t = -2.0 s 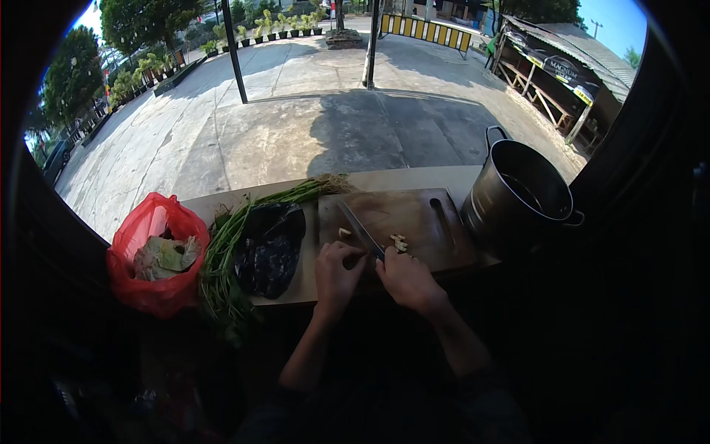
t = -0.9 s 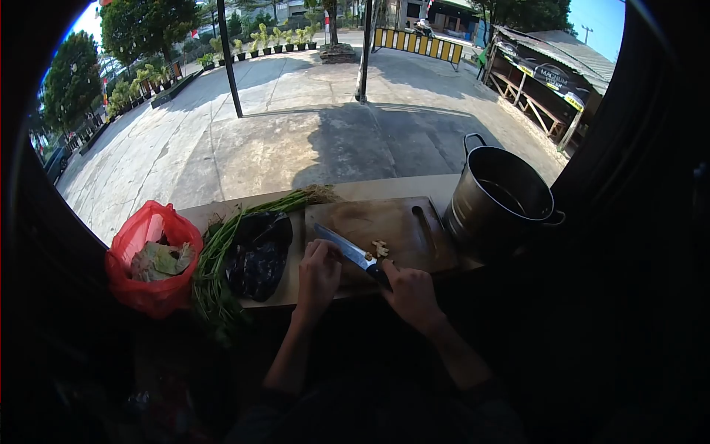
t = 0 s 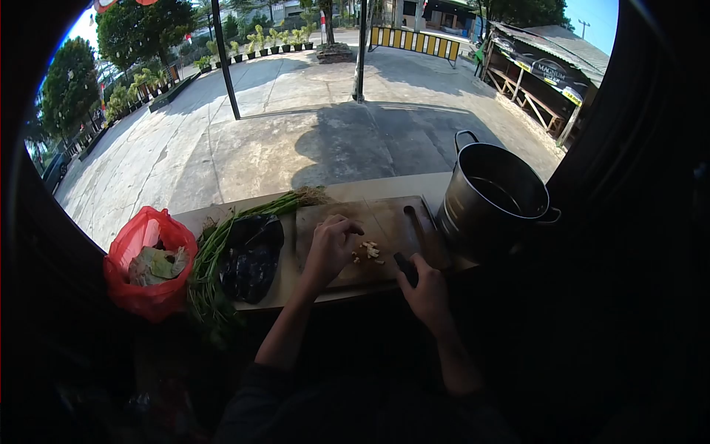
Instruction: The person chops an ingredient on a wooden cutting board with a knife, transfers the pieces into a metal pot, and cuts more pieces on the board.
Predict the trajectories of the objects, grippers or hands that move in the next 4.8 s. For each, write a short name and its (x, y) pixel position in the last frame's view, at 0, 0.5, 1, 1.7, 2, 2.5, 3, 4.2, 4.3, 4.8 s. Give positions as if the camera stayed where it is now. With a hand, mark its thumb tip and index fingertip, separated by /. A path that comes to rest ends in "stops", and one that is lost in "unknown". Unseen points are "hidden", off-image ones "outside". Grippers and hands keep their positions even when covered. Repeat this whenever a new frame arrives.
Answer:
kitchen knife with black handle: (401, 260) (404, 263) (346, 255) (351, 249) (349, 245) (347, 242) (341, 243) (344, 240) (351, 235) (361, 230)
chopped garlic pieces: (369, 251) (372, 249) (372, 251) (372, 251) (372, 251) (372, 251) (372, 251) (372, 251) (372, 251) (355, 257)
left hand: (352, 235)/(357, 230) (363, 244)/(364, 238) (329, 261)/(327, 253) (343, 263)/(340, 255) (344, 263)/(340, 257) (343, 263)/(340, 259) (342, 264)/(340, 254) (341, 263)/(337, 256) (342, 261)/(338, 254) (351, 255)/(350, 247)
right hand: (396, 271)/(408, 267) (398, 272)/(409, 270) (360, 280)/(370, 282) (361, 281)/(375, 276) (360, 278)/(374, 273) (356, 276)/(371, 269) (349, 280)/(362, 275) (352, 272)/(363, 267) (357, 268)/(369, 263) (367, 261)/(372, 263)

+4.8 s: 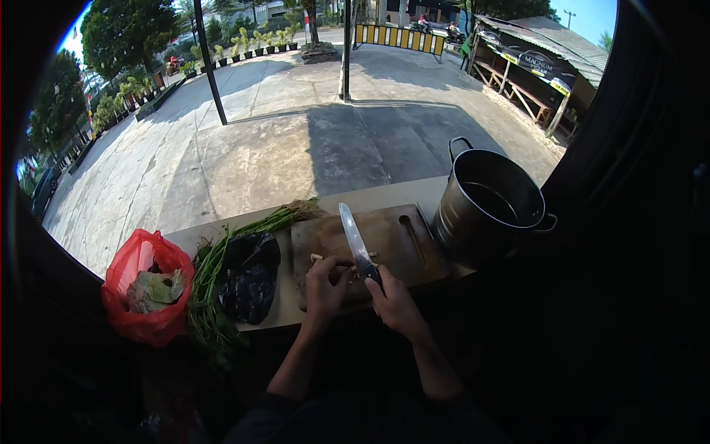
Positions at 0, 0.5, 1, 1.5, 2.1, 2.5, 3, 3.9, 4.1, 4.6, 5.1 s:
kitchen knife with black handle: (358, 246) (381, 232) (344, 268) (352, 259) (352, 264) (350, 257) (347, 262) (341, 260) (344, 261) (377, 250) (368, 253)
chopped garlic pieces: (354, 273) (372, 266) (369, 267) (369, 267) (369, 267) (369, 267) (369, 267) (369, 267) (369, 267) (371, 268) (364, 269)
left hand: (349, 271)/(348, 264) (370, 257)/(370, 246) (331, 280)/(328, 272) (346, 277)/(341, 271) (347, 277)/(340, 275) (347, 280)/(342, 274) (345, 282)/(343, 273) (341, 281)/(336, 274) (341, 279)/(338, 273) (364, 268)/(367, 260) (344, 265)/(344, 261)
right hand: (367, 278)/(371, 279) (390, 267)/(390, 276) (359, 294)/(367, 297) (363, 288)/(375, 286) (361, 300)/(374, 293) (359, 291)/(371, 283) (356, 298)/(369, 291) (350, 291)/(361, 284) (356, 290)/(369, 285) (388, 280)/(397, 284) (379, 283)/(388, 287)

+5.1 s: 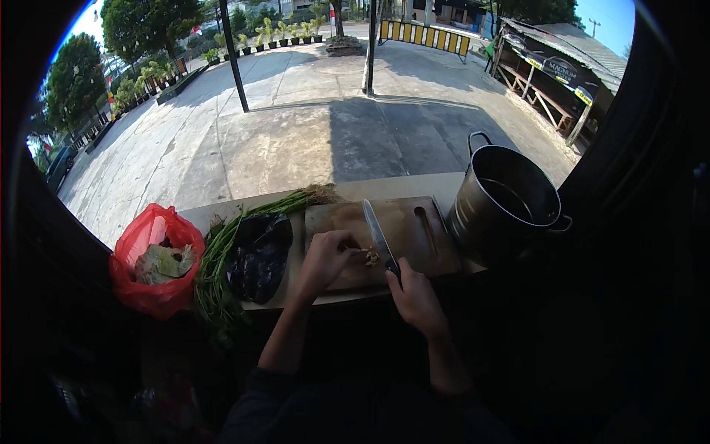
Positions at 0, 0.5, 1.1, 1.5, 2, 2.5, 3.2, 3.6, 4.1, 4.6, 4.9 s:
kitchen knife with black handle: (380, 240) (368, 245) (363, 247) (362, 246) (358, 243) (356, 241) (403, 236) (389, 240) (364, 245) stops
left hand: (355, 250)/(356, 246) (361, 265)/(356, 257) (360, 264)/(356, 258) (359, 265)/(355, 257) (356, 265)/(352, 258) (355, 266)/(353, 260) (382, 255)/(383, 248) (367, 243)/(363, 236) (355, 264)/(355, 257) (359, 266)/(358, 256) (357, 267)/(354, 250)
right hand: (389, 271)/(398, 275) (376, 280)/(388, 276) (370, 282)/(383, 276) (370, 282)/(383, 275) (363, 279)/(377, 275) (363, 272)/(377, 269) (410, 267)/(416, 274) (395, 271)/(404, 276) (373, 277)/(385, 275) (368, 282)/(381, 278) (366, 284)/(379, 278)

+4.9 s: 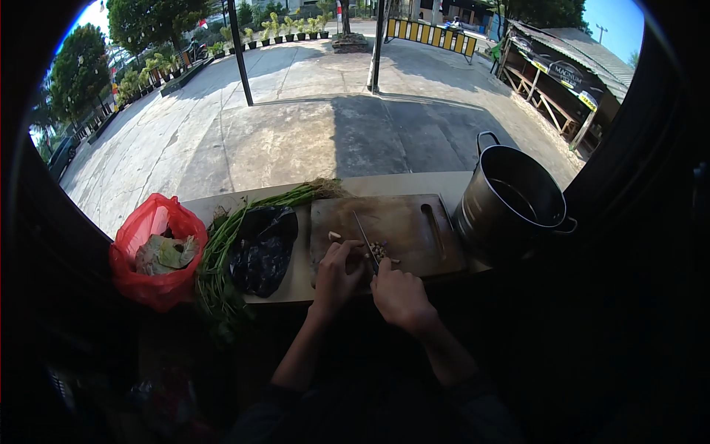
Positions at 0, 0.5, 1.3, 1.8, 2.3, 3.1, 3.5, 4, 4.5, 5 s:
kitchen knife with black handle: (367, 243) (362, 235) (370, 241) (411, 234) (366, 252) (375, 244) (375, 242) (372, 244) (369, 235) (368, 239)
left hand: (363, 262)/(360, 245) (362, 260)/(359, 250) (361, 256)/(354, 250) (385, 244)/(383, 237) (353, 248)/(351, 241) (361, 268)/(360, 260) (369, 262)/(369, 253) (364, 260)/(364, 247) stops
right hand: (372, 279)/(385, 274) (370, 269)/(383, 262) (377, 270)/(388, 266) (415, 266)/(423, 272) (376, 285)/(386, 287) (383, 277)/(395, 273) (381, 276)/(393, 273) (377, 280)/(392, 275) (376, 268)/(389, 264) (374, 272)/(387, 267)

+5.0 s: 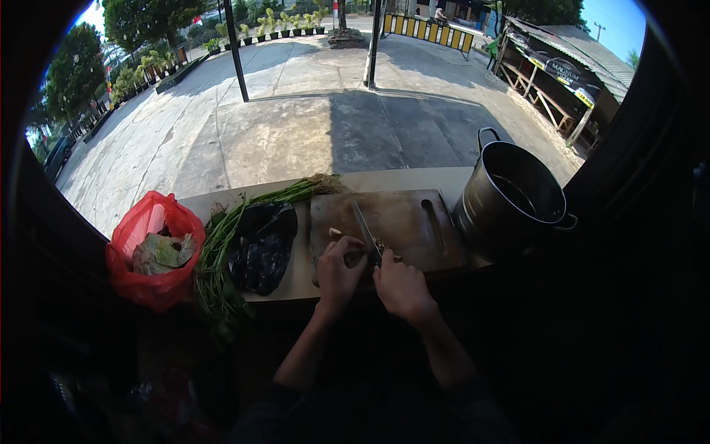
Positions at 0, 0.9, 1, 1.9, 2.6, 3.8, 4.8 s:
kitchen knife with black handle: (369, 235) (404, 225) (402, 223) (375, 235) (376, 238) (369, 240) (376, 235)
left hand: (367, 254)/(361, 246) (392, 256)/(392, 250) (391, 257)/(391, 251) (366, 255)/(365, 242) stops
right hand: (376, 268)/(388, 264) (412, 258)/(420, 263) (410, 257)/(419, 262) (382, 269)/(394, 267) (385, 270)/(398, 269) (373, 275)/(388, 270) (381, 270)/(394, 268)

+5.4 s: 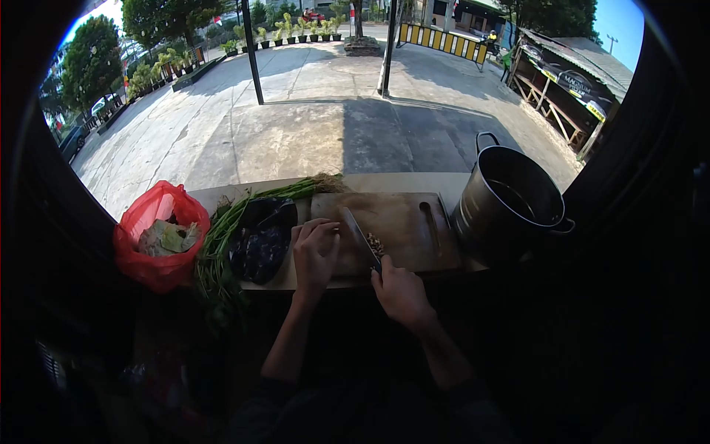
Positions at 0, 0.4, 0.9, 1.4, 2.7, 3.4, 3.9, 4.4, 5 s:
large garlic clove: (338, 232) (342, 235) (355, 245) stops
left hand: (337, 236)/(337, 225) (344, 240)/(342, 227) (354, 249)/(352, 238) (349, 245)/(351, 240) (350, 251)/(347, 238) (347, 248)/(347, 240) (349, 253)/(352, 243) stops
right hand: (371, 272)/(383, 273) (376, 257)/(385, 261) (383, 265)/(394, 269) (369, 267)/(381, 270) (378, 268)/(391, 270) (377, 264)/(388, 264) (370, 267)/(381, 270) (368, 272)/(379, 275) (367, 279)/(378, 283)

